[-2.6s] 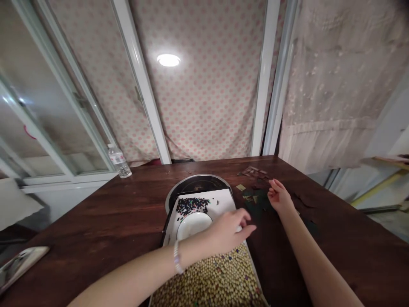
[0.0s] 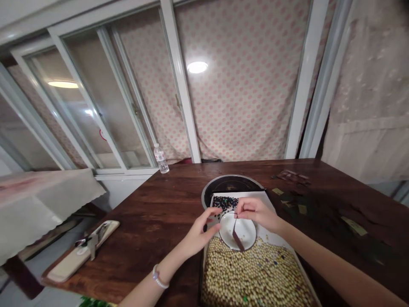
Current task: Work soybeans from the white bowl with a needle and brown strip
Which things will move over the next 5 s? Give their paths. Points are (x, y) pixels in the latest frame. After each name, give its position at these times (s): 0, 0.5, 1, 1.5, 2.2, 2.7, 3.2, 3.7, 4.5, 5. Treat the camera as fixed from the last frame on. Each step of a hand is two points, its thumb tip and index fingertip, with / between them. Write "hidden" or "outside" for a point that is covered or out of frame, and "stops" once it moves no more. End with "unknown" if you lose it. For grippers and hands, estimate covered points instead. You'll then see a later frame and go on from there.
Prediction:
brown sandpaper strip: (238, 241) (221, 235) (224, 231) (225, 231) (227, 214) stops
thin metal needle: (235, 223) (231, 214) (228, 207) (252, 210) (254, 216) (250, 227) (248, 228) (248, 221) (246, 228) (247, 227)
pale yellow soybean: hidden hidden hidden hidden hidden hidden hidden (241, 217) (243, 227) hidden
left hand: (220, 225)/(222, 213) (224, 237)/(229, 207) (224, 233)/(224, 210) (227, 236)/(227, 212) (220, 236)/(226, 228) (228, 279)/(227, 283) (241, 270)/(243, 270) (241, 218)/(241, 219) (243, 230)/(244, 227) (244, 232)/(244, 228)
right hand: (236, 217)/(238, 215) (224, 219)/(224, 219) (232, 209)/(234, 212) (258, 215)/(261, 219) (259, 220)/(263, 217) (255, 232)/(257, 228) (254, 233)/(256, 234) (256, 226)/(250, 222) (262, 238)/(248, 226) (263, 236)/(248, 229)

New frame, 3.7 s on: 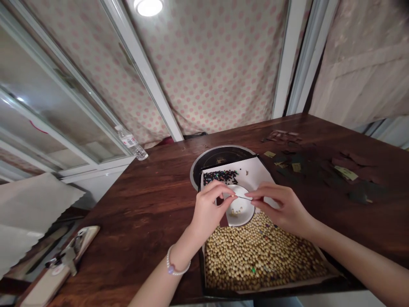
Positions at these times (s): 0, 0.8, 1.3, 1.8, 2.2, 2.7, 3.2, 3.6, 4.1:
thin metal needle: (244, 198) (242, 207) (244, 207) (245, 210) (244, 210) (245, 212) (246, 212) (247, 212) (243, 205)
pale yellow soybean: (235, 196) (239, 206) hidden hidden hidden hidden hidden hidden (239, 206)
left hand: (235, 196)/(236, 198) (239, 210)/(240, 207) (240, 211)/(241, 207) (241, 212)/(243, 208) (240, 214)/(247, 210) (243, 215)/(248, 213) (244, 215)/(247, 215) (245, 215)/(247, 214) (238, 210)/(242, 208)
right hand: (254, 202)/(246, 199) (262, 213)/(245, 208) (263, 211)/(246, 210) (261, 216)/(247, 214) (256, 215)/(246, 213) (257, 216)/(248, 215) (260, 218)/(257, 223) (258, 217)/(256, 221) (255, 206)/(247, 207)

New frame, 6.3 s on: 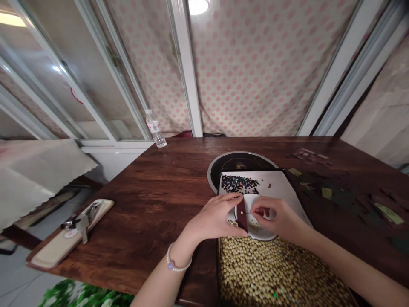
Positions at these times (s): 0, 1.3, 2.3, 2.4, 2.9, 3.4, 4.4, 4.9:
thin metal needle: (247, 213) (250, 211) (247, 218) (248, 217) (248, 211) (251, 220) (251, 209) (250, 223)
pale yellow soybean: (242, 212) (245, 210) (241, 220) (241, 216) (244, 211) (246, 220) (247, 210) (246, 224)
right hand: (256, 214)/(254, 217) (258, 215)/(252, 218) (253, 217)/(252, 222) (254, 217)/(254, 221) (256, 214)/(252, 218) (256, 216)/(252, 222) (260, 214)/(254, 218) (258, 221)/(253, 226)

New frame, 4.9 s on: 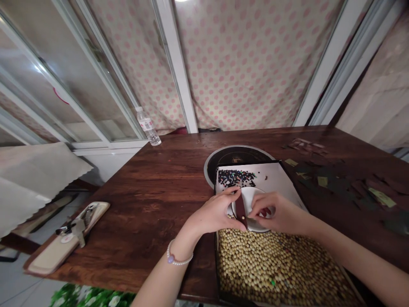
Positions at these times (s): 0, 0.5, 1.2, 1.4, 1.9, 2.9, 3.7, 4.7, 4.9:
thin metal needle: (247, 217) (244, 204) (243, 210) (241, 203) (240, 202) (241, 212) (241, 203) (243, 199) (242, 203)
pale yellow soybean: (243, 217) (240, 204) (239, 212) (237, 205) (235, 201) (237, 212) (237, 203) (239, 199) (238, 204)
right hand: (254, 214)/(249, 219) (254, 207)/(247, 213) (249, 208)/(246, 213) (247, 203)/(244, 206) (246, 203)/(243, 205) (249, 210)/(248, 215) (250, 207)/(248, 212) (252, 205)/(249, 207) (252, 208)/(250, 212)

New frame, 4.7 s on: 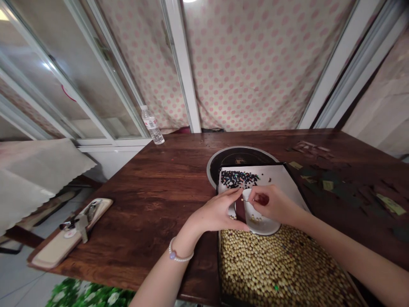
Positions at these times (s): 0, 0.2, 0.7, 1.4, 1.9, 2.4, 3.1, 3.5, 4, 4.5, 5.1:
thin metal needle: (247, 200) (246, 204) (248, 213) (248, 202) (245, 197) hidden hidden hidden hidden (246, 208) (245, 213)
pale yellow soybean: (242, 200) (241, 205) (243, 213) (245, 204) (242, 199) (239, 206) (238, 209) (239, 207) (242, 216) (243, 209) (242, 214)
right hand: (255, 207)/(253, 209) (256, 210)/(253, 214) (256, 212)/(253, 216) (254, 203)/(251, 207) (251, 198)/(247, 199) (252, 223)/(242, 220) (253, 223)/(242, 224) (250, 211)/(244, 217) (251, 210)/(251, 215) (254, 209)/(251, 213) (250, 211)/(249, 215)

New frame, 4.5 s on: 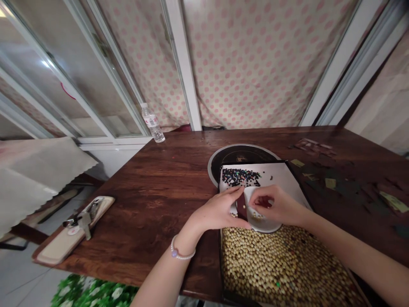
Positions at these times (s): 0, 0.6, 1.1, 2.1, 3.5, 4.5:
right hand: (255, 206)/(253, 211) (252, 208)/(251, 213) (252, 208)/(251, 212) (253, 208)/(253, 212) (252, 209)/(253, 212) (249, 200)/(248, 203)

